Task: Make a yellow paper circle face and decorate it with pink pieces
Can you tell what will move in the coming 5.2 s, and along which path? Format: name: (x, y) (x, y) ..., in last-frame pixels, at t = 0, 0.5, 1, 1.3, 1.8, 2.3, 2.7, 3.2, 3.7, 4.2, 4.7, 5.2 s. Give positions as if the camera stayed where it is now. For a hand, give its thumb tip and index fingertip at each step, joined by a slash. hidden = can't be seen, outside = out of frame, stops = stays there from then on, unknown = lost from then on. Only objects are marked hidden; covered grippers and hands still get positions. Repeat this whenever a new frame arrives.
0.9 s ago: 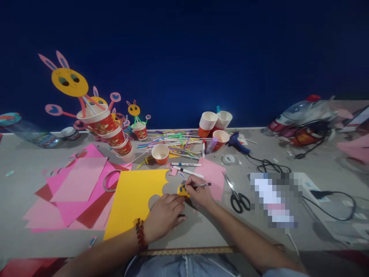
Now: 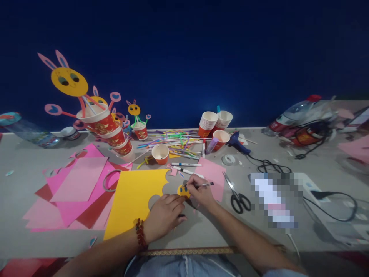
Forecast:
thin black pen: (201, 185) (213, 194) (209, 196) (203, 193) (202, 191) stops
right hand: (189, 185)/(190, 188) (197, 190)/(198, 193) (195, 196)/(197, 196) (192, 192)/(193, 196) stops

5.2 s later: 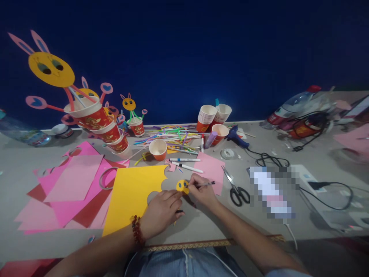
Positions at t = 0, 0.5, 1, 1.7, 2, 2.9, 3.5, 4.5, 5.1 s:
thin black pen: (202, 185) (202, 185) (202, 185) (202, 185) (201, 185) (208, 181) (213, 217) (226, 250) (188, 156)
left hand: (183, 214)/(181, 204) (184, 214)/(181, 204) (184, 214)/(181, 204) (184, 215)/(181, 204) (184, 214)/(181, 204) (182, 207)/(180, 205) (191, 220)/(183, 219) (199, 261)/(183, 245) (180, 167)/(176, 167)
right hand: (190, 185)/(192, 189) (191, 185)/(193, 189) (191, 185)/(193, 189) (190, 186)/(191, 189) (189, 186)/(191, 189) (198, 179)/(200, 179) (198, 215)/(201, 218) (205, 227)/(205, 246) (216, 173)/(218, 181)

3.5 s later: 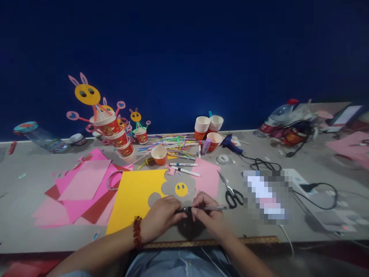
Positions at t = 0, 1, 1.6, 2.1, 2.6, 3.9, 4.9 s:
thin black pen: (205, 209) (210, 225) (183, 157) (185, 157) (183, 159) stops
white marker with dark tip: (187, 172) (187, 172) (187, 172) (187, 172) (187, 172) (187, 172) (201, 179)
white marker with red cap: (199, 150) (199, 150) (199, 150) (199, 150) hidden (190, 163) (183, 164)
left hand: (187, 215)/(180, 215) (189, 238)/(179, 233) (178, 168)/(175, 169) (177, 167)/(181, 165) (169, 185)/(171, 186) (179, 170)/(180, 171) (183, 187)/(179, 188)
right hand: (191, 207)/(194, 210) (197, 214)/(197, 234) (208, 172)/(211, 180) (205, 157)/(206, 159) unknown

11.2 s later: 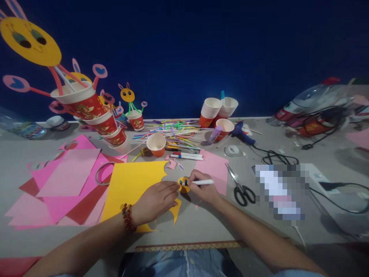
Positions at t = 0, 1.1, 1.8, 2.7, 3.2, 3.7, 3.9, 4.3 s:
right hand: (189, 183)/(192, 186) (189, 182)/(194, 185) (192, 177)/(193, 176) (194, 182)/(196, 184) stops

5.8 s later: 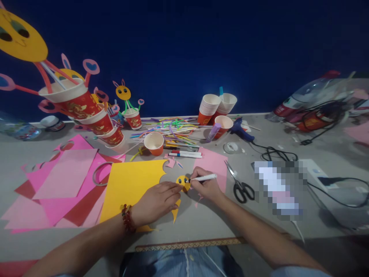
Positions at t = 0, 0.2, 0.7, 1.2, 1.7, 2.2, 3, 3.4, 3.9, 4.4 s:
right hand: (193, 181)/(194, 183) (193, 181)/(195, 183) (193, 181)/(195, 183) (193, 180)/(195, 182) (193, 181)/(196, 182) (192, 180)/(196, 183) (193, 181)/(196, 183) (194, 179)/(197, 182) (193, 180)/(196, 182) (194, 173)/(194, 175)

